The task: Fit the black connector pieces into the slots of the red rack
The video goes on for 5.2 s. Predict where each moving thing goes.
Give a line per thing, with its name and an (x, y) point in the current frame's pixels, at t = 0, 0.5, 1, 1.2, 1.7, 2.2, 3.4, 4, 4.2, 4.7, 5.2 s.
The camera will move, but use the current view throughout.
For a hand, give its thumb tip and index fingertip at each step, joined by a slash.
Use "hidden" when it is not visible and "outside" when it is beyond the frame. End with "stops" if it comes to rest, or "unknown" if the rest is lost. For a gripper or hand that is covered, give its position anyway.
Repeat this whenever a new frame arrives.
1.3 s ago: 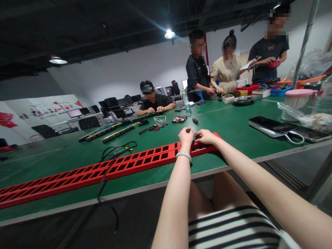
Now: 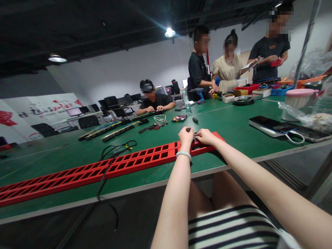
right hand: (197, 137)/(196, 140) (197, 138)/(196, 140) (197, 138)/(197, 141) (197, 138)/(196, 140) (196, 136)/(193, 130) (197, 135)/(191, 127) (196, 134)/(198, 128) (195, 138)/(196, 132) stops

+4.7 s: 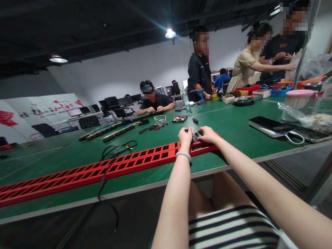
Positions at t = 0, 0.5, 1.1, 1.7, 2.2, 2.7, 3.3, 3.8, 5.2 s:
left hand: (191, 128)/(190, 130) (191, 128)/(191, 130) (191, 128)/(191, 131) (191, 128)/(191, 130) (192, 128)/(191, 130) (192, 128)/(192, 131) (195, 129)/(190, 124) (196, 128)/(185, 120) (189, 128)/(188, 124)
right hand: (199, 138)/(198, 132) (199, 140)/(197, 133) (199, 140)/(197, 135) (199, 141)/(198, 137) (200, 136)/(198, 138) (200, 137)/(198, 138) (199, 133)/(197, 127) (198, 135)/(193, 128) (197, 133)/(198, 127)

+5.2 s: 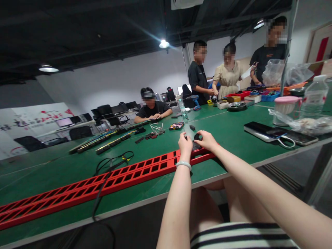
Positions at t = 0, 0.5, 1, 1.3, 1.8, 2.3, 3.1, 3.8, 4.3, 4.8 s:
black connector piece: (186, 137) (184, 138) (185, 139) (186, 139) (190, 145) (190, 146) (192, 148) stops
black connector piece: (198, 137) (197, 138) (198, 138) (198, 139) (199, 139) (202, 139) (202, 141) stops
left hand: (188, 136)/(186, 133) (187, 137)/(186, 134) (187, 137)/(187, 134) (189, 139)/(189, 138) (192, 143)/(192, 141) (191, 145)/(193, 144) (190, 149)/(195, 146) stops
right hand: (195, 141)/(196, 135) (195, 142)/(196, 136) (195, 142)/(196, 136) (195, 142)/(197, 137) (195, 142)/(198, 139) (200, 143)/(199, 139) (201, 147)/(199, 140) stops

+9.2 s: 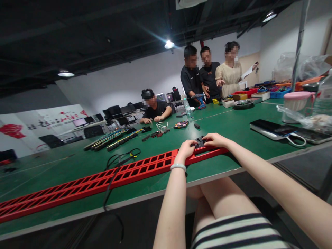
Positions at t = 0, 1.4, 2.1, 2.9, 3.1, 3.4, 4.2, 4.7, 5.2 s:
black connector piece: (195, 145) (195, 145) (195, 145) (187, 138) (188, 138) (193, 139) (195, 141) (197, 142) hidden
left hand: (194, 147)/(198, 144) (194, 146)/(198, 143) (194, 146)/(198, 144) (187, 141)/(188, 135) (189, 141)/(190, 135) (195, 140)/(195, 135) (198, 140)/(199, 134) (202, 144)/(199, 134) (207, 148)/(208, 141)
right hand: (206, 145)/(202, 140) (206, 143)/(202, 141) (206, 144)/(202, 143) (206, 142)/(204, 143) (206, 142)/(204, 142) (204, 144)/(198, 133) (203, 145)/(195, 140) (205, 140)/(202, 132) (208, 142)/(205, 136)

